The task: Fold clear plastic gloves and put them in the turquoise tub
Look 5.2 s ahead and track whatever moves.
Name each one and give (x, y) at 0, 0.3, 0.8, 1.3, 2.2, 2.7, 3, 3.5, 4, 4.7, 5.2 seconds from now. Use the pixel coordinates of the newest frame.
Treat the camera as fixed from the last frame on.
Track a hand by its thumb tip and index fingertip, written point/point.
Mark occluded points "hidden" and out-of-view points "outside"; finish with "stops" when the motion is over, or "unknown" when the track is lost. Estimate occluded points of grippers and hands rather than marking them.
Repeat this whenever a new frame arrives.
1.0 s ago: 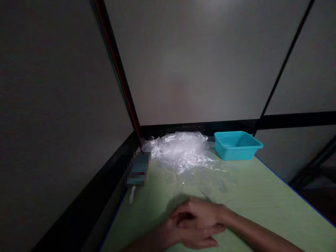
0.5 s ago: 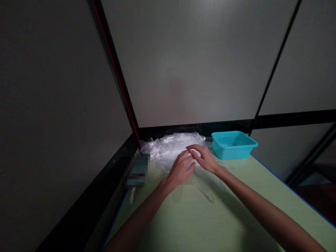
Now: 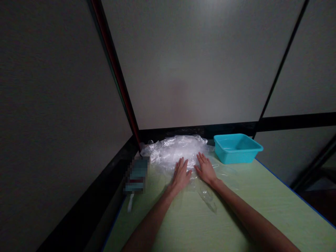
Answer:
clear plastic glove: hidden (206, 174) (206, 174) (206, 174) (206, 174) (228, 158) (234, 168) (241, 176) (240, 180) (228, 201) (222, 200)
left hand: (190, 171)/(189, 161) (187, 170)/(189, 161) (189, 171)/(188, 163) (180, 165)/(179, 159) (185, 171)/(187, 167) (200, 213)/(199, 203) (200, 206)/(197, 195) (197, 194)/(195, 181) (194, 175)/(191, 166) (188, 170)/(188, 163) (195, 190)/(201, 186)
right hand: (196, 166)/(196, 156) (198, 165)/(195, 163) (199, 162)/(194, 157) (196, 164)/(195, 157) (198, 160)/(197, 158) (225, 151)/(220, 152) (236, 156)/(233, 157) (237, 159)/(235, 159) (233, 163)/(229, 162) (213, 177)/(204, 181) (216, 172)/(207, 179)

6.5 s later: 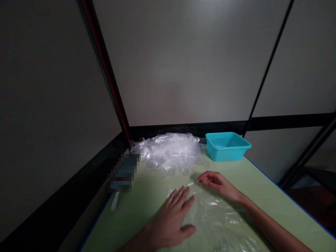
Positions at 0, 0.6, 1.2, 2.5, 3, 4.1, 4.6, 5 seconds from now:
clear plastic glove: (213, 217) (206, 212) (204, 212) (209, 216) (208, 219) (204, 218) (207, 219) (207, 218)
left hand: (193, 234)/(196, 199) (192, 239)/(194, 199) (189, 226)/(195, 200) (201, 213)/(198, 187) (187, 213)/(187, 188) (182, 203)/(179, 182) (208, 202)/(200, 182) (203, 207)/(198, 185)
right hand: (204, 182)/(199, 181) (204, 195)/(198, 175) (212, 236)/(206, 235) (202, 198)/(195, 181) (203, 197)/(195, 180) (210, 194)/(202, 178) (207, 194)/(198, 177) unknown

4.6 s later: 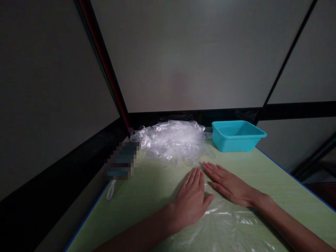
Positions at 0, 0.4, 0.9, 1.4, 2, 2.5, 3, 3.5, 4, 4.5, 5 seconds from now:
clear plastic glove: (213, 213) (212, 212) (210, 210) (208, 210) (208, 210) (208, 210) (208, 210) (208, 210) (211, 207) stops
smartphone with white strap: (123, 160) (123, 160) (123, 160) (123, 160) (125, 159) (126, 160) (132, 164) stops
left hand: (214, 195)/(204, 173) (208, 199)/(202, 176) (190, 203)/(189, 178) (144, 179)/(132, 163) (130, 170)/(112, 160) (132, 172)/(114, 161) (144, 177)/(115, 163) (200, 208)/(198, 178) (199, 213)/(199, 182) unknown

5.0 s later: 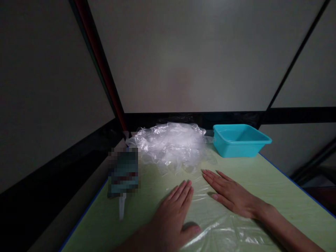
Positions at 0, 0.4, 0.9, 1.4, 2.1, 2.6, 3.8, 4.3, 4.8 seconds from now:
clear plastic glove: (213, 218) (210, 216) (208, 215) (206, 215) (209, 225) (207, 231) (208, 234) (216, 234) (216, 235)
left hand: (196, 231)/(196, 191) (187, 230)/(188, 189) (174, 191)/(179, 183) (175, 186)/(179, 183) (175, 183)/(175, 194) (195, 227)/(196, 191) (189, 233)/(191, 194) (184, 235)/(186, 193) (183, 234)/(187, 193)

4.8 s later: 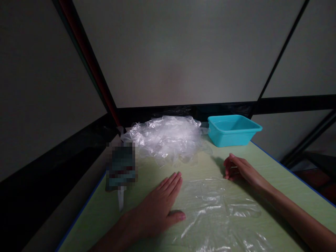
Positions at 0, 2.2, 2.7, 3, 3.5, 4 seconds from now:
clear plastic glove: (212, 216) (208, 198) (210, 192) stops
left hand: (182, 218)/(184, 182) (200, 236)/(216, 226) (205, 236)/(213, 238) outside/(229, 222) outside/(238, 215) (225, 236)/(238, 219)
right hand: (229, 153)/(226, 166) (265, 238)/(256, 245) (221, 173)/(213, 162) (215, 178)/(213, 176) (218, 163)/(216, 161) (221, 175)/(223, 178)

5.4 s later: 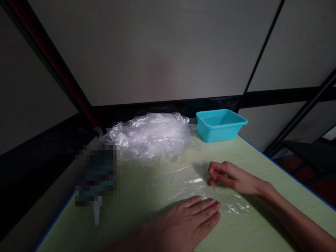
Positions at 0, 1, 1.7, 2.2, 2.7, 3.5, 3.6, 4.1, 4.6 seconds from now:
clear plastic glove: (197, 190) (197, 189) (196, 190) (196, 190) (197, 192) (202, 198) (204, 202) (209, 208) (209, 211)
left hand: (213, 241)/(225, 217) (213, 241)/(225, 217) (213, 242)/(224, 217) (211, 242)/(225, 219) outside/(229, 243) outside/(211, 228) outside/(216, 239) (204, 236)/(210, 199) (202, 234)/(211, 203)
right hand: (212, 176)/(216, 182) (209, 182)/(210, 182) (198, 176)/(201, 178) (199, 176)/(201, 179) (199, 173)/(201, 175) (205, 169)/(198, 168) (204, 173)/(194, 170) (202, 178)/(192, 171) (202, 176)/(194, 171)

